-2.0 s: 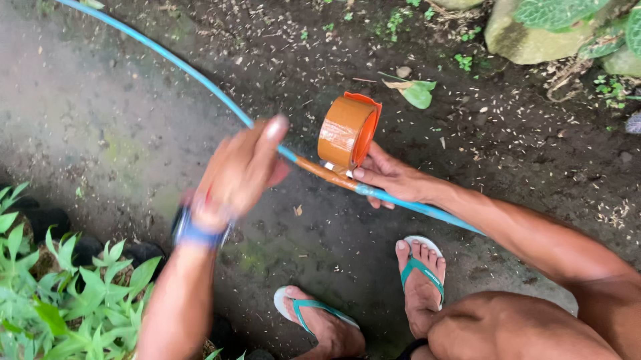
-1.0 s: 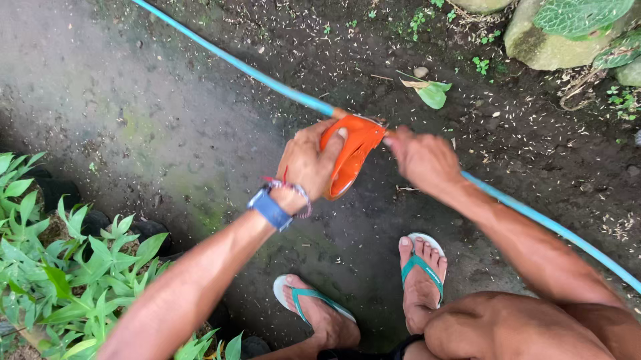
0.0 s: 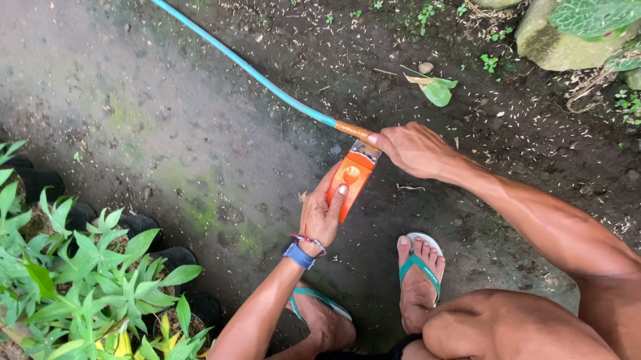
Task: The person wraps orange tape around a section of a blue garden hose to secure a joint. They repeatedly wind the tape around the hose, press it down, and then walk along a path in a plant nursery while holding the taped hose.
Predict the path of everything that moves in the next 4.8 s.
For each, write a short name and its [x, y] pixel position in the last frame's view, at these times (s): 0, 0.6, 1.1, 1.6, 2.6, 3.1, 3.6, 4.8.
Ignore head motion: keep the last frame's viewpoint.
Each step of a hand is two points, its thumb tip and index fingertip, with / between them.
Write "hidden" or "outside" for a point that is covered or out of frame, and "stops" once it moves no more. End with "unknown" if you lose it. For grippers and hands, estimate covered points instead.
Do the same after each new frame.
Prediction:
orange tape dispenser with tape roll: [352, 179] [364, 164] [417, 107] [389, 98] [389, 147] [373, 170] [367, 172] [358, 228]
blue garden hose with taped joint: [361, 133] [361, 135] [362, 143] [354, 151] [377, 102] [378, 118] [377, 125] [364, 139]
left hand: [345, 184]/[339, 161] [358, 172]/[357, 147] [378, 127]/[387, 113] [320, 136]/[325, 132] [383, 148]/[368, 130] [366, 185]/[354, 165] [357, 165]/[345, 151] [360, 115]/[377, 127]
right hand: [372, 135]/[386, 147] [385, 145]/[392, 175] [406, 136]/[383, 147] [387, 139]/[385, 115] [418, 121]/[425, 131] [414, 128]/[408, 120] [403, 140]/[401, 129] [383, 162]/[386, 181]

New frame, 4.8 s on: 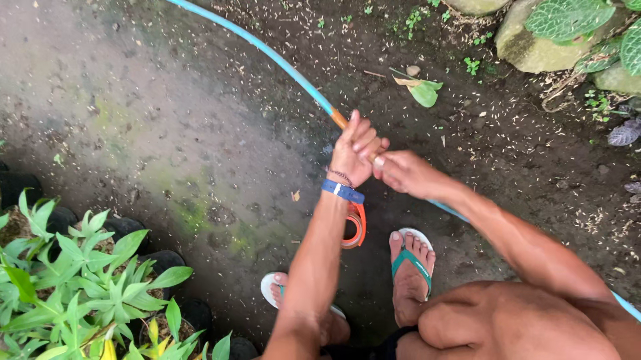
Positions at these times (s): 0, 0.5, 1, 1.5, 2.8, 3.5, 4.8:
orange tape dispenser with tape roll: [352, 224] [350, 212] [380, 202] [403, 186] [403, 154] [390, 170] [396, 134]
blue garden hose with taped joint: [356, 138] [370, 137] [378, 124] [393, 100] [398, 105] [386, 116] [358, 152]
left hand: [352, 113]/[368, 124] [375, 228]/[347, 226] [366, 227]/[363, 215] [389, 206]/[385, 197] [395, 164]/[390, 172] [383, 183]/[372, 191] [383, 155]/[380, 133]
right hand: [375, 159]/[377, 178] [415, 162]/[406, 143] [419, 149]/[411, 137] [422, 162]/[414, 160] [433, 127]/[422, 111] [423, 143]/[418, 134] [410, 160]/[400, 162]

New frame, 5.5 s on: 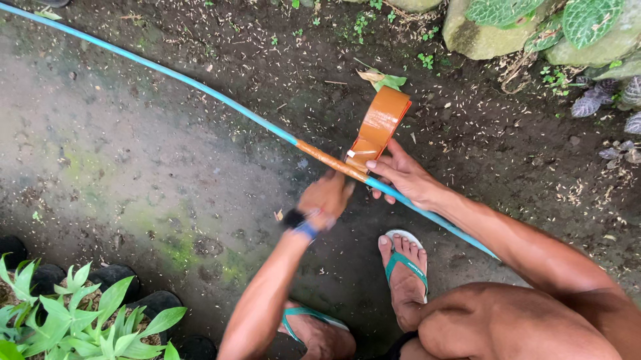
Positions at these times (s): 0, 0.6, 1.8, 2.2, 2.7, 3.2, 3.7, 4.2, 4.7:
orange tape dispenser with tape roll: [380, 124] [345, 172] [350, 176] [353, 131] [370, 130] [354, 174] [347, 183] [298, 219] [322, 200]
blue garden hose with taped joint: [332, 161] [320, 156] [339, 137] [324, 173] [324, 169] [338, 157] [340, 142] [359, 98] [354, 112]
left hand: [357, 182]/[348, 158] [376, 137]/[351, 151] [344, 183]/[336, 160] [364, 156]/[350, 130] [356, 167]/[326, 126] [357, 138]/[329, 160] [338, 181]/[326, 182] [292, 229]/[286, 225] [314, 203]/[308, 204]
right hand: [369, 165]/[369, 138] [363, 182]/[369, 152] [380, 154]/[380, 160] [381, 165]/[367, 168] [369, 167]/[360, 152] [372, 175]/[374, 139] [381, 167]/[381, 158] [397, 125]/[394, 106] [372, 131]/[381, 131]

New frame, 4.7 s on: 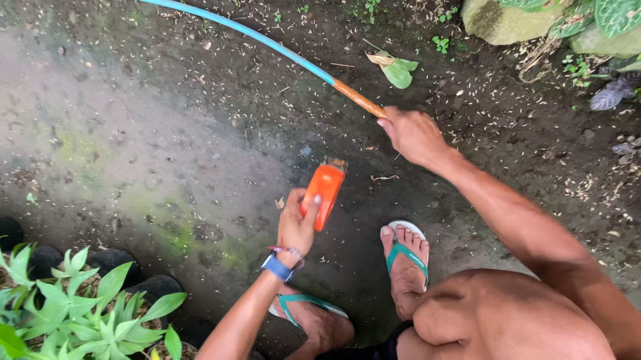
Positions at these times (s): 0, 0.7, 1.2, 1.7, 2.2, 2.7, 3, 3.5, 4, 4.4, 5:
orange tape dispenser with tape roll: [324, 192] [355, 181] [377, 183] [366, 170] [363, 172] [348, 186] [342, 200] [358, 179] [384, 138] [389, 149] [353, 186]
blue garden hose with taped joint: [361, 100] [365, 113] [365, 113] [365, 113] [364, 117] [354, 129] [349, 144] [344, 143] [325, 173] [339, 148] [342, 148]
left hand: [316, 195]/[310, 195] [349, 199]/[346, 187] [365, 202]/[360, 188] [359, 179]/[353, 178] [356, 183]/[350, 182] [342, 194]/[331, 199] [335, 210]/[324, 213] [351, 187]/[350, 172] [380, 155]/[368, 115] [345, 183]/[344, 182] [354, 182]/[353, 185]
right hand: [379, 122]/[388, 122] [399, 129]/[402, 123] [398, 156]/[391, 157] [398, 125]/[397, 124] [398, 152]/[389, 127] [385, 161]/[389, 153] [390, 169]/[397, 178] [397, 174]/[399, 191] [381, 177]/[363, 166] [379, 168]/[374, 169] [379, 177]/[384, 146]

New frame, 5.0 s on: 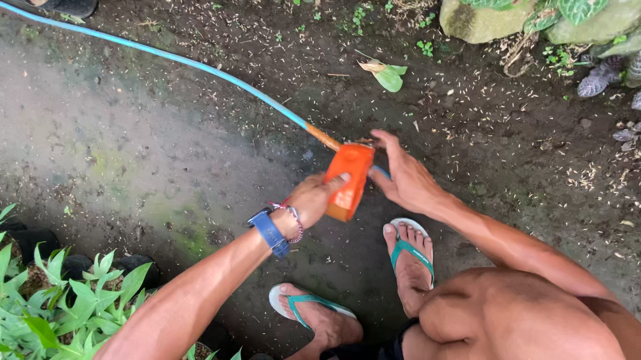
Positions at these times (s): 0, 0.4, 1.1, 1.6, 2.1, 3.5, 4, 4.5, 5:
orange tape dispenser with tape roll: [348, 180] [338, 177] [338, 172] [331, 174] [325, 190] stops
blue garden hose with taped joint: [335, 145] [332, 144] [332, 145] [320, 160] [329, 147] [333, 146] [328, 144] [326, 151] [328, 152]
left hand: [347, 176]/[349, 182] [326, 180]/[326, 183] [335, 183]/[331, 189] [344, 195]/[332, 179] [340, 168]/[352, 158] [334, 137]/[346, 145] [328, 126]/[342, 128] [285, 129]/[309, 144] [298, 133]/[312, 138]
right hand: [373, 172]/[375, 142] [374, 164]/[384, 167] [375, 159]/[381, 172] [367, 176]/[372, 188] [372, 162]/[379, 179] [368, 172]/[381, 173] [366, 162]/[382, 183] [355, 162]/[361, 162] [355, 176]/[352, 162]

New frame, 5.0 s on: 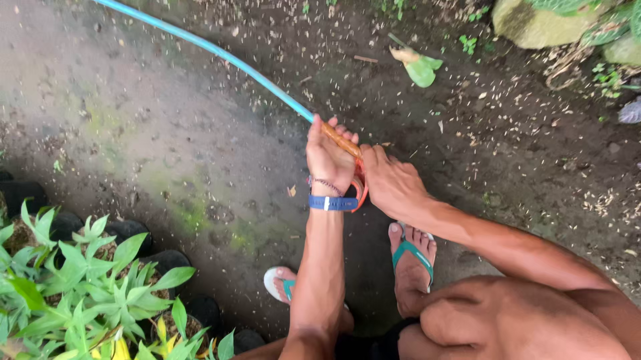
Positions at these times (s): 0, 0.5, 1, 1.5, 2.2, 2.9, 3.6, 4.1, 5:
orange tape dispenser with tape roll: [353, 190] [353, 190] [353, 190] [355, 169] [304, 202] [308, 192] [303, 173] [304, 166] [288, 182]
blue garden hose with taped joint: [347, 144] [355, 145] [340, 136] [374, 105] [378, 121] [367, 152] [365, 143] [365, 143] [350, 157]
left hand: [317, 119]/[331, 126] [307, 104]/[323, 118] [315, 91]/[321, 122] [381, 181]/[356, 177] [304, 212]/[293, 205] [312, 209]/[311, 195] [314, 190]/[318, 176] [314, 172]/[315, 177] [299, 190]/[299, 194]
right hand: [372, 173]/[370, 158] [369, 179]/[377, 180] [353, 149]/[372, 168] [388, 120]/[390, 126] [363, 124]/[380, 124] [358, 149]/[352, 131] [348, 147]/[344, 148] [352, 128]/[355, 128] [342, 157]/[340, 145]

